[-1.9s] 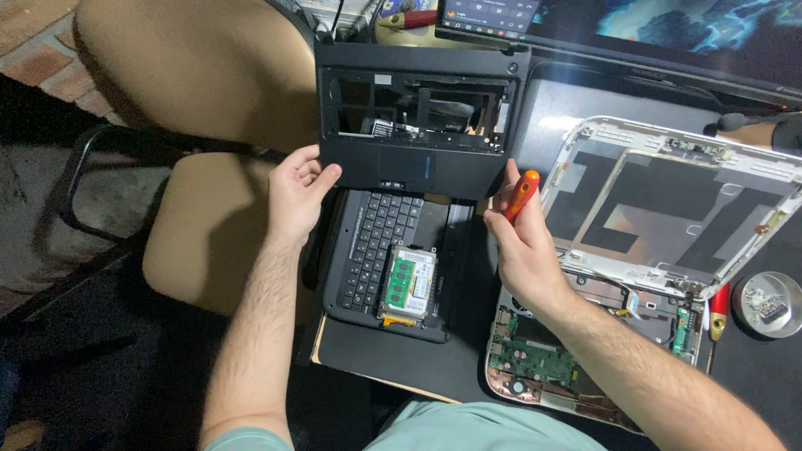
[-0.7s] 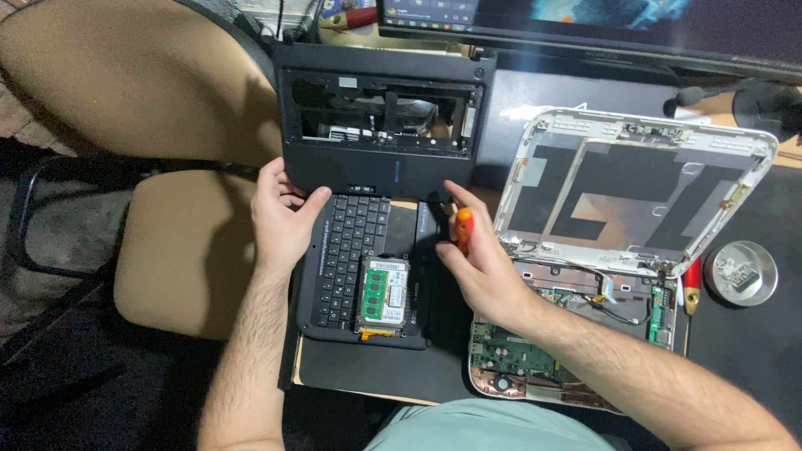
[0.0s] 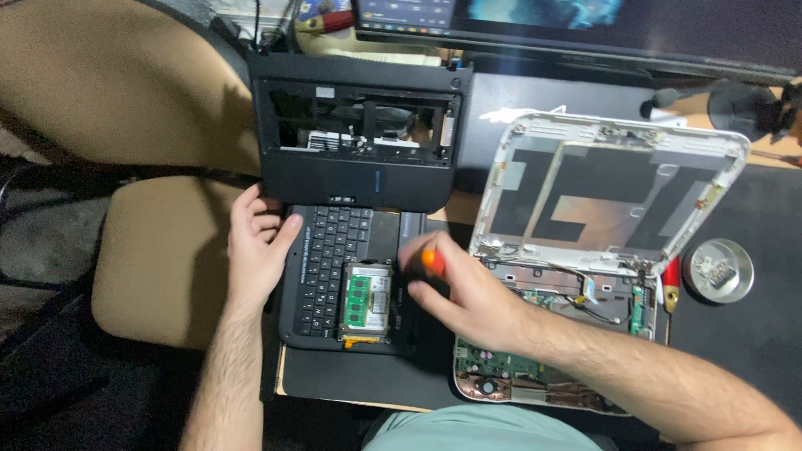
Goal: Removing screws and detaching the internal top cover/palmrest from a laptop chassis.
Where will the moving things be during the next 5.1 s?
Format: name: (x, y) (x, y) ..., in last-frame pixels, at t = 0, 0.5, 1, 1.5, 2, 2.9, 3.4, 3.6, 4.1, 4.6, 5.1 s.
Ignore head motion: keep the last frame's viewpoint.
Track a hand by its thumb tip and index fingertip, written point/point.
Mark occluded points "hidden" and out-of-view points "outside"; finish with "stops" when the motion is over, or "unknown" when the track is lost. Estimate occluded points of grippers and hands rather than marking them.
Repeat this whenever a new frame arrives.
black laptop palmrest cover: (358, 135) (374, 180) (381, 177) (372, 159) (370, 154) (367, 120) (365, 121) (365, 120) (398, 152) stops
red and orange screwdriver: (431, 261) (586, 405) (713, 378) (732, 355) (726, 352) (722, 351) (720, 350) (720, 349) (714, 350) (706, 378) (684, 374)
left hand: (296, 219)/(255, 190) (342, 270)/(326, 243) (366, 250)/(366, 183) (358, 234)/(348, 173) (364, 226)/(343, 165) (362, 191)/(345, 144) (362, 195)/(345, 142) (361, 195)/(343, 141) (436, 296)/(436, 282) (472, 346)/(497, 339) (463, 350)/(481, 356)
right hand: (411, 286)/(408, 262) (558, 417)/(594, 416) (679, 338)/(696, 355) (705, 318)/(726, 330) (697, 318)/(720, 329) (693, 316)/(711, 327) (692, 318)/(712, 326) (693, 317)/(711, 327) (693, 326)/(703, 326) (659, 370)/(666, 360) (656, 369)/(658, 369)

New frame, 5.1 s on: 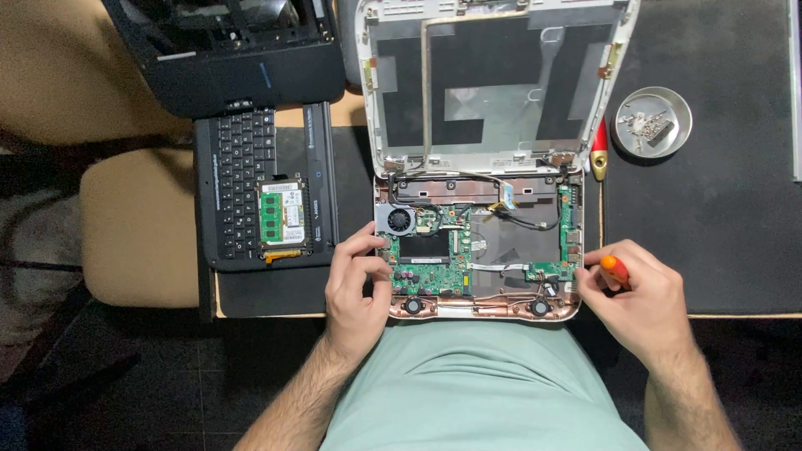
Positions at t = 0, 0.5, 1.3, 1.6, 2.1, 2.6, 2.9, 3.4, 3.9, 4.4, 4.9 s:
red and orange screwdriver: (613, 268) (621, 245) (473, 232) (476, 231) (478, 228) (473, 224) (446, 223) (432, 215) (426, 233) (430, 223) (421, 226)
left hand: (372, 272)/(383, 273) (406, 242)/(402, 236) (421, 256)/(423, 240) (427, 261)/(428, 237) (424, 257)/(430, 233) (419, 259)/(420, 242) (423, 275)/(410, 242) (417, 268)/(409, 241) (407, 260)/(404, 250) (406, 257)/(401, 251) (409, 260)/(399, 266)
right hand: (585, 269)/(586, 267) (603, 243)/(578, 244) (443, 237)/(454, 230) (443, 236)/(454, 227) (444, 233)/(457, 226) (440, 231)/(450, 218) (418, 236)/(424, 214) (414, 224)/(412, 214) (409, 240)/(404, 230) (416, 231)/(410, 219) (410, 239)/(407, 228)

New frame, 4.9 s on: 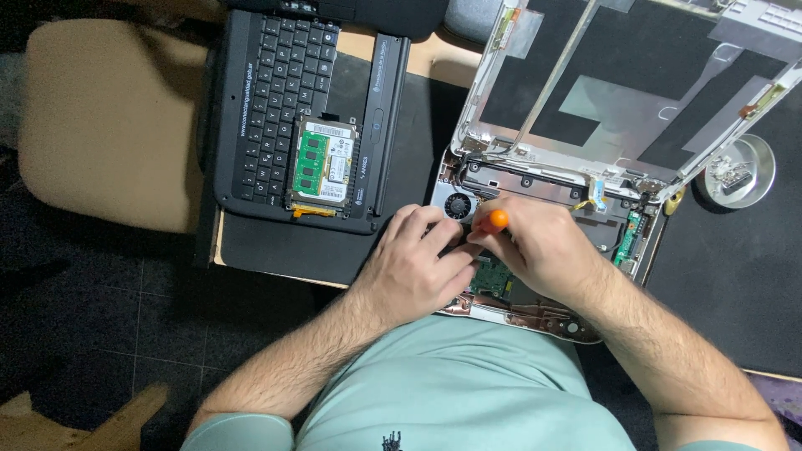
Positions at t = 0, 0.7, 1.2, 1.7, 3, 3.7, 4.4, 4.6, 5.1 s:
red and orange screwdriver: (493, 222) (592, 223) (557, 229) (562, 222) (561, 228) (554, 233) hidden hidden hidden
left hand: (477, 258)/(459, 260) (483, 260)/(479, 242) (489, 234)/(490, 217) (490, 230)/(489, 214) (485, 227)/(490, 205) (473, 214)/(477, 214) (478, 217)/(483, 214) (481, 214)/(484, 209) (482, 212)/(487, 209)
right hand: (474, 232)/(476, 219) (555, 219)/(558, 216) (526, 230)/(533, 221) (527, 224)/(536, 211) (527, 225)/(538, 218) (541, 230)/(529, 219) (519, 225)/(519, 218) (516, 226)/(522, 222) (511, 222)/(522, 220)

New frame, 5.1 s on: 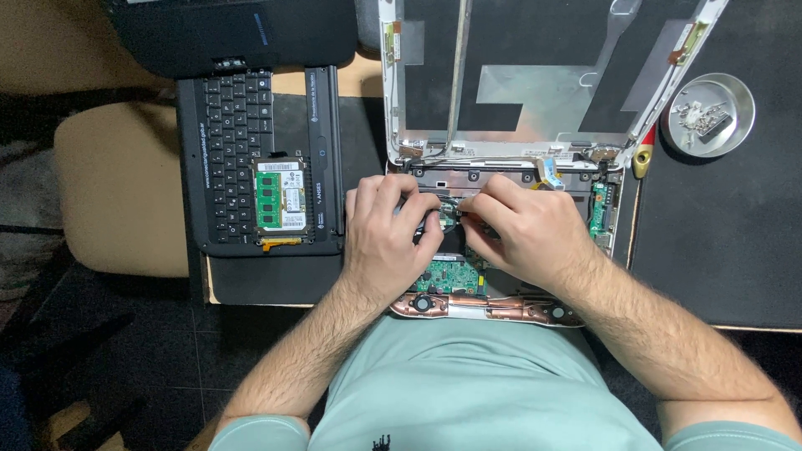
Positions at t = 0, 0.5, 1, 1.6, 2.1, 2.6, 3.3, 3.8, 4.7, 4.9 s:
red and orange screwdriver: hidden hidden hidden (492, 228) (528, 241) (562, 236) (536, 245) (526, 255) (508, 270) (502, 286)
left hand: (430, 214)/(432, 210) (433, 210)/(435, 205) (431, 211)/(435, 209) (429, 211)/(436, 203) (454, 227)/(452, 224) (467, 225)/(468, 224) (466, 224)/(465, 221) (466, 223)/(464, 222) (474, 245)/(471, 224) (474, 243)/(471, 226)
right hand: (463, 218)/(472, 214) (463, 219)/(475, 213) (466, 216)/(479, 214) (469, 220)/(480, 214) (519, 244)/(512, 233) (530, 236)/(541, 224) (504, 241)/(527, 227) (495, 244)/(515, 235) (485, 257)/(497, 252) (491, 262)/(498, 263)

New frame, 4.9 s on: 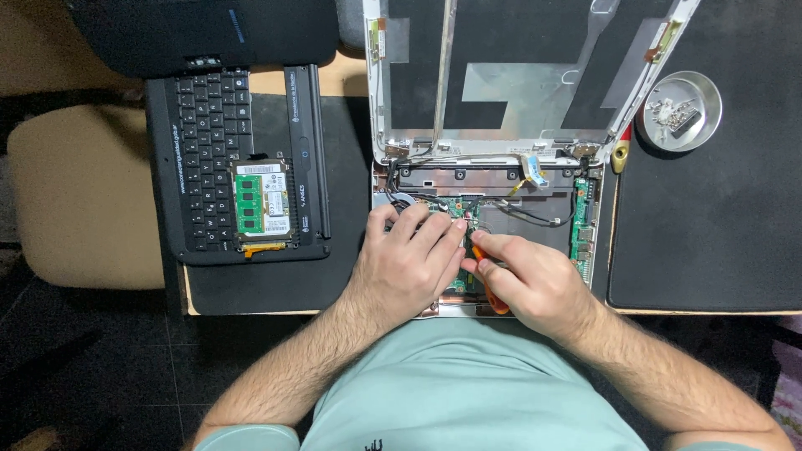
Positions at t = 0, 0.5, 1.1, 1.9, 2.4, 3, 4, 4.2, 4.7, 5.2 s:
red and orange screwdriver: (491, 284) (543, 295) (514, 262) (603, 278) (536, 303) (521, 316) (516, 314) (516, 318) (518, 323) (517, 329)
left hand: (463, 244)/(460, 227) (468, 217)/(460, 204) (444, 236)/(442, 238) (444, 246)/(436, 248) (477, 288)/(469, 274) (481, 296)/(470, 282) stops
right hand: (480, 261)/(486, 262) (511, 275)/(527, 280) (499, 219)/(502, 213) (559, 261)/(567, 257) (499, 286)/(502, 287) (489, 297)/(492, 296) (490, 293)/(492, 291) (486, 296)/(491, 294) (488, 297)/(493, 297) (489, 303)/(495, 303)

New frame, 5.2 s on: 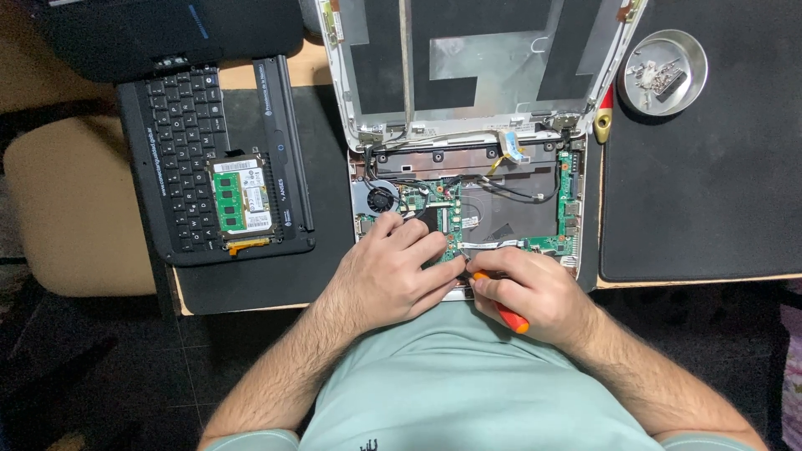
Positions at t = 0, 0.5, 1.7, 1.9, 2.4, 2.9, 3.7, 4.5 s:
red and orange screwdriver: (505, 309) (535, 308) (496, 281) (498, 280) (603, 285) (600, 243) (596, 245) (581, 259)
left hand: (461, 279)/(454, 265) (462, 278)/(455, 265) (458, 278)/(452, 267) (457, 278)/(453, 265) (458, 273)/(455, 260) (520, 245)/(509, 238) (520, 235)/(505, 246) (553, 260)/(532, 259)
right hand: (476, 285)/(481, 284) (487, 279)/(483, 281) (467, 247)/(472, 242) (470, 245)/(473, 242) (553, 251)/(541, 246) (553, 245)/(614, 217) (548, 242)/(603, 222) (539, 261)/(538, 263)

